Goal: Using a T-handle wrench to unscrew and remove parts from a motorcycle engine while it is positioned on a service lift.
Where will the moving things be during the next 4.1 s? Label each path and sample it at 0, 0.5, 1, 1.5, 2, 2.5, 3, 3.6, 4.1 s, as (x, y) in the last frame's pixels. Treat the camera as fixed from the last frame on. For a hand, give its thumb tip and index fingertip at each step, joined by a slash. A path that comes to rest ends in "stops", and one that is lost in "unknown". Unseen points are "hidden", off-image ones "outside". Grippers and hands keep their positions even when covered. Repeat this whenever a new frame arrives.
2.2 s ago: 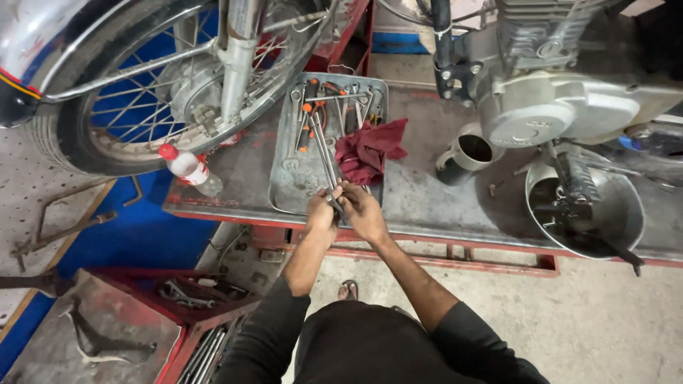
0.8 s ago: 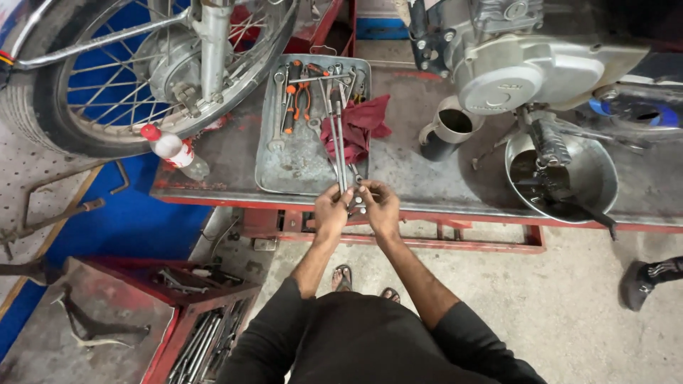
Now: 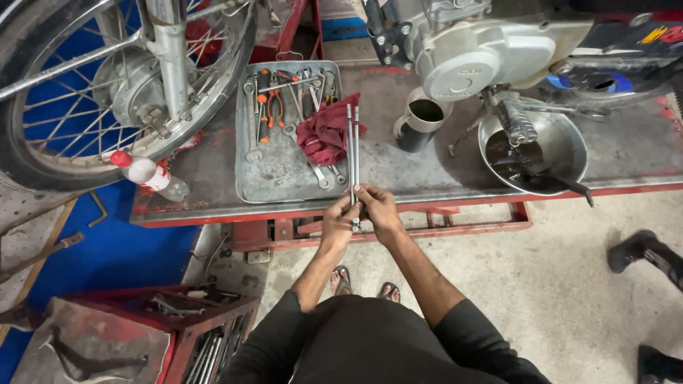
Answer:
pair of long steel socket wrenches: (353, 162) (353, 160) (360, 164) (375, 171) (421, 190) (398, 204) (290, 238) (120, 364) outside
left hand: (362, 202)/(364, 192) (359, 200)/(360, 191) (368, 210)/(369, 200) (380, 217)/(382, 208) (422, 235)/(424, 224) (404, 248)/(406, 239) (309, 278)/(311, 274) (168, 375)/(165, 369) outside
right hand: (355, 186)/(351, 190) (355, 184)/(351, 187) (360, 184)/(355, 190) (373, 192)/(368, 198) (419, 210)/(414, 215) (399, 228)/(394, 234) (292, 263)/(293, 261) outside/(152, 371) outside

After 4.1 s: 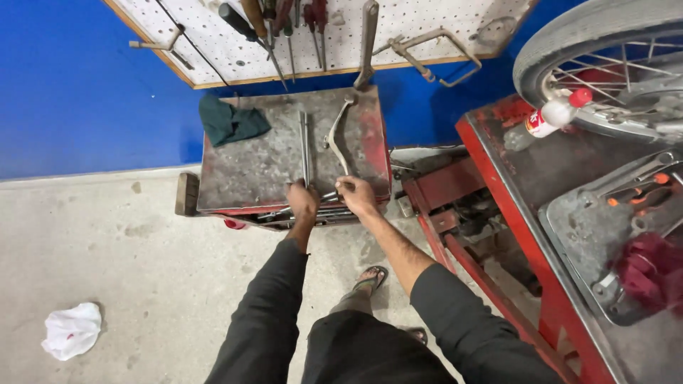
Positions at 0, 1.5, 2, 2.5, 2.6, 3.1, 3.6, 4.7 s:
left hand: (310, 186)/(307, 183) outside outside outside outside outside outside outside
right hand: (337, 183)/(336, 180) outside outside outside outside outside outside outside

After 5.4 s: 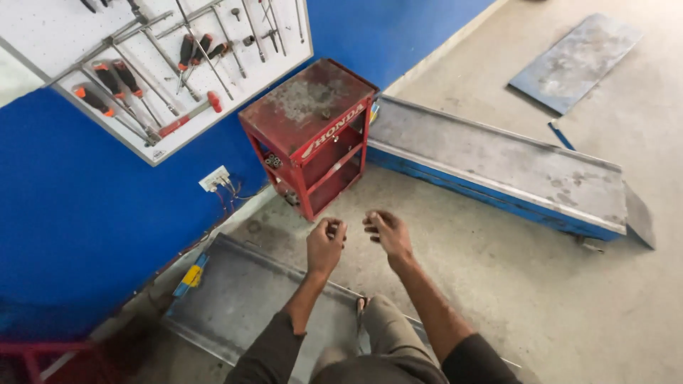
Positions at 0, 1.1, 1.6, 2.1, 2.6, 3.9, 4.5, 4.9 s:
steel T-handle wrench: (299, 19) (299, 19) (299, 17) (306, 20) (323, 38) (248, 287) outside outside
left hand: (343, 223)/(342, 226) outside outside outside outside (230, 256)/(222, 264) outside outside
right hand: (369, 213)/(368, 214) outside outside outside outside (244, 264)/(239, 270) outside outside

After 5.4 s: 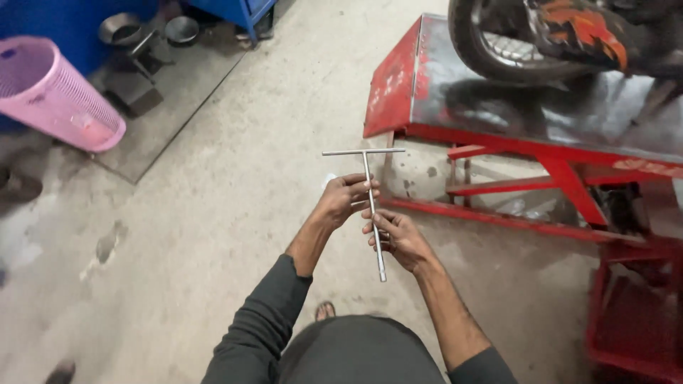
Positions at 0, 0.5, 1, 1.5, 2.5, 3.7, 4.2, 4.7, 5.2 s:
steel T-handle wrench: (374, 213) (351, 51) outside outside outside outside outside outside outside
left hand: (373, 185)/(372, 178) (341, 42)/(350, 25) outside outside outside outside outside outside outside
right hand: (373, 217)/(366, 216) (351, 47)/(347, 51) outside outside outside outside outside outside outside

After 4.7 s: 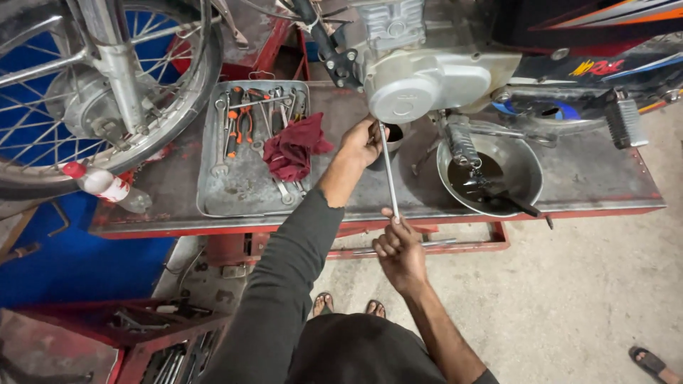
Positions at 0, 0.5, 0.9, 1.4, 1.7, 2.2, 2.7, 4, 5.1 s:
left hand: (377, 115)/(378, 122) (377, 114)/(379, 122) (375, 112)/(377, 120) (386, 192)/(393, 211) (388, 198)/(396, 217) (386, 199)/(397, 218) (390, 194)/(393, 191) (373, 127)/(383, 152) (383, 150)/(390, 152)
right hand: (393, 220)/(384, 212) (391, 218)/(383, 211) (390, 217)/(384, 209) (376, 214)/(372, 208) (378, 215)/(371, 206) (378, 224)/(380, 212) (389, 216)/(384, 212) (383, 213)/(377, 214) (385, 213)/(373, 214)

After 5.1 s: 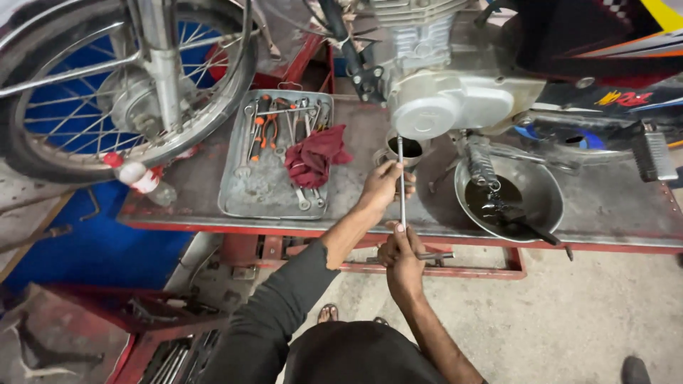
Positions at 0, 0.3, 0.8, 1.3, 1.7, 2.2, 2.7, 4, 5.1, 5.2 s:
steel T-handle wrench: (402, 196) (400, 193) (400, 194) (405, 195) (403, 189) (404, 193) (403, 194) (402, 177) (405, 197) (406, 195)
left hand: (402, 163)/(409, 166) (400, 199)/(406, 209) (405, 218)/(408, 244) (407, 210)/(410, 242) (404, 210)/(409, 241) (404, 210)/(410, 242) (404, 210)/(408, 243) (400, 207)/(407, 241) (396, 142)/(408, 146) (398, 134)/(406, 138)
right hand: (400, 225)/(388, 224) (405, 219)/(393, 224) (439, 230)/(422, 216) (492, 241)/(434, 232) (493, 234)/(438, 234) (490, 233)/(436, 233) (510, 263)/(462, 259) (475, 227)/(454, 235) (408, 225)/(395, 220) (405, 224)/(397, 215)

